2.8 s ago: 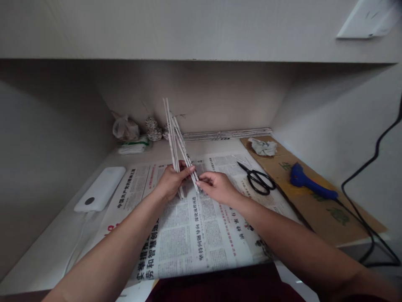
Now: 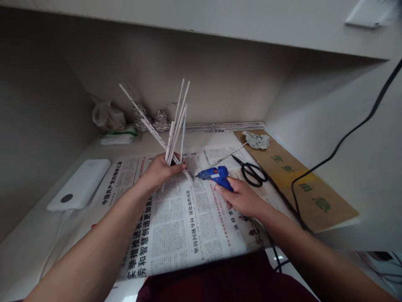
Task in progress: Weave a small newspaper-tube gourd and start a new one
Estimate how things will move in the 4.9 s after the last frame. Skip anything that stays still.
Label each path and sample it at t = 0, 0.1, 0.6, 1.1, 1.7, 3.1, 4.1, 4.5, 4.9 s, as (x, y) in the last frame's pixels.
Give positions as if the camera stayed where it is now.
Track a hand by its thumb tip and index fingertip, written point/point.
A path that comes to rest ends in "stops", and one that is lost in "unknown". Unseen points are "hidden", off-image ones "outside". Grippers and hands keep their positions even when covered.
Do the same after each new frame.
bunch of folded newspaper tubes: (173, 136) (172, 136) (147, 133) (150, 132) (187, 150) (177, 137) (179, 139) (174, 133) (178, 138)
left hand: (188, 166)/(185, 163) (187, 166)/(184, 163) (171, 156)/(167, 152) (164, 150)/(164, 156) (191, 174)/(188, 187) (188, 160)/(188, 159) stops
right hand: (217, 187)/(225, 195) (216, 187)/(224, 195) (215, 188)/(219, 194) stops

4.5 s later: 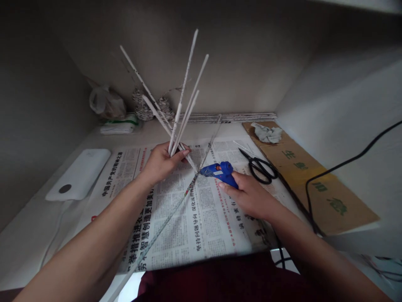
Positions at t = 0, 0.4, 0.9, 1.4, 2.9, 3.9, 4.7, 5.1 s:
blue hot glue gun: (222, 172) (223, 171) (223, 171) (223, 181) (225, 169) hidden (204, 184) (236, 174)
bunch of folded newspaper tubes: (178, 122) (181, 128) (192, 128) (214, 139) (190, 126) (213, 147) stops
newspaper tube with colored print: (197, 175) (197, 175) (197, 175) (197, 175) (197, 175) (196, 176) (193, 186) (195, 178)
left hand: (190, 151)/(189, 151) (192, 153)/(191, 152) (194, 157)/(193, 154) (199, 161)/(204, 157) (184, 155)/(176, 166) (191, 171)/(194, 170) (189, 173)/(191, 172) (192, 173)/(191, 173)
right hand: (222, 183)/(224, 187) (222, 183)/(226, 189) (222, 183)/(230, 191) (223, 193)/(223, 194) (223, 180)/(219, 183) unknown

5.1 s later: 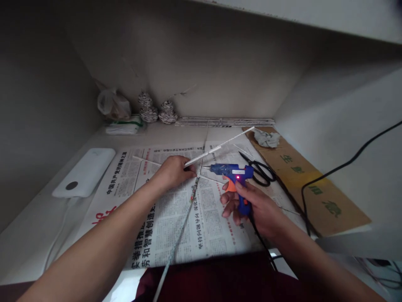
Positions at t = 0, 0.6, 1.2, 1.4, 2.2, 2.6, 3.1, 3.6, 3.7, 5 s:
blue hot glue gun: (237, 174) (264, 181) (230, 174) (234, 171) (236, 170) (237, 169) (245, 169) (246, 170) (246, 170) (236, 172)
bunch of folded newspaper tubes: (214, 150) (212, 150) (213, 148) (214, 148) (223, 158) (222, 157) (225, 165) (223, 161) (224, 160) (212, 147)
left hand: (194, 174)/(194, 173) (194, 174)/(192, 174) (193, 173)/(194, 172) (194, 173)/(194, 173) (197, 177)/(198, 176) (197, 178)/(199, 175) (200, 180)/(198, 177) (198, 185)/(198, 178) (196, 185)/(197, 174) (190, 178)/(188, 175)
right hand: (237, 182)/(229, 188) (262, 190)/(258, 197) (226, 185)/(228, 192) (230, 181)/(228, 185) (229, 176)/(228, 180) (230, 176)/(229, 179) (240, 172)/(232, 177) (241, 172)/(235, 175) (241, 173)/(235, 177) (233, 178)/(227, 181)

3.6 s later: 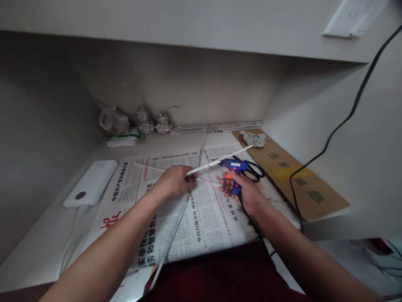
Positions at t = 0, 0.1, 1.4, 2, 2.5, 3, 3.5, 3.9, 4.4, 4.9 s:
blue hot glue gun: (234, 168) (234, 168) (226, 170) (225, 171) (226, 171) (222, 166) (224, 169) (215, 173) (208, 180) (206, 180)
bunch of folded newspaper tubes: (215, 163) (215, 162) (204, 151) (207, 156) (202, 152) (206, 155) (203, 154) (195, 154) (194, 155) (194, 151)
newspaper tube with colored print: (193, 181) (194, 181) (187, 182) (187, 182) (185, 182) stops
white newspaper tube: (197, 179) (197, 179) (190, 182) (190, 182) (188, 183) (191, 183) (189, 182) (186, 182) stops
left hand: (194, 185)/(194, 180) (193, 185)/(193, 176) (187, 180)/(185, 178) (187, 181)/(185, 179) (187, 178)/(185, 178) (191, 182)/(185, 179) (188, 181)/(185, 177) (184, 175)/(183, 175) (185, 175)/(182, 176) (184, 169)/(183, 174)
right hand: (230, 171)/(226, 174) (230, 171)/(226, 175) (223, 176)/(219, 180) (222, 178)/(218, 181) (222, 178)/(218, 180) (217, 172)/(214, 175) (220, 175)/(215, 177) (213, 183)/(212, 187) (207, 188)/(214, 197) (205, 189)/(215, 196)

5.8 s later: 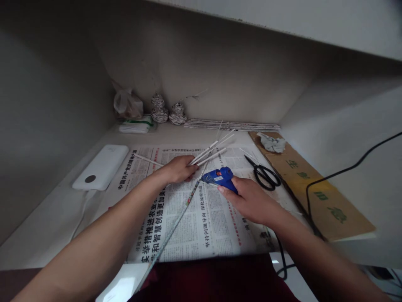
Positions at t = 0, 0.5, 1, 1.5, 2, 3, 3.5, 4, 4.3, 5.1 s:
blue hot glue gun: (220, 178) (219, 177) (255, 174) (241, 167) (277, 193) (256, 195) (253, 196) (251, 198) (252, 200) (246, 210)
bunch of folded newspaper tubes: (210, 150) (208, 147) (206, 148) (216, 137) (195, 144) (195, 141) (196, 143) (183, 143) (206, 147) (210, 149)
white newspaper tube: hidden hidden hidden (188, 186) (203, 176) (199, 177) (198, 177) (198, 176) (199, 177) (200, 179)
left hand: (199, 168)/(196, 171) (200, 166)/(197, 168) (206, 165)/(204, 164) (211, 174)/(208, 171) (202, 156)/(194, 168) (202, 169)/(197, 163) (199, 168)/(195, 165) (197, 152)/(197, 155) (198, 175)/(201, 169) (198, 177)/(198, 176)
right hand: (221, 187)/(227, 195) (221, 187)/(230, 192) (248, 181)/(239, 180) (237, 177)/(223, 172) (262, 206)/(250, 187) (243, 212)/(237, 184) (240, 215)/(230, 197) (240, 216)/(234, 201) (241, 217)/(232, 201) (240, 225)/(232, 211)

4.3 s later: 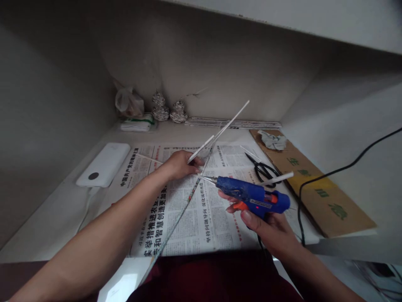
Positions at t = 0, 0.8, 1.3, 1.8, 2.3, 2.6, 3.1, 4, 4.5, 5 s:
blue hot glue gun: (252, 195) (247, 206) (263, 222) (242, 189) (226, 164) (216, 173) (208, 172) (199, 193) stops
left hand: (199, 173)/(202, 166) (199, 174)/(199, 173) (198, 175)/(199, 173) (197, 172)/(198, 172) (197, 171)/(197, 172) (195, 169)/(197, 170) (193, 169)/(197, 170) (192, 160)/(193, 159) (197, 171)/(193, 166) (196, 172)/(194, 167)
right hand: (241, 212)/(233, 197) (241, 221)/(233, 207) (263, 237)/(251, 223) unknown

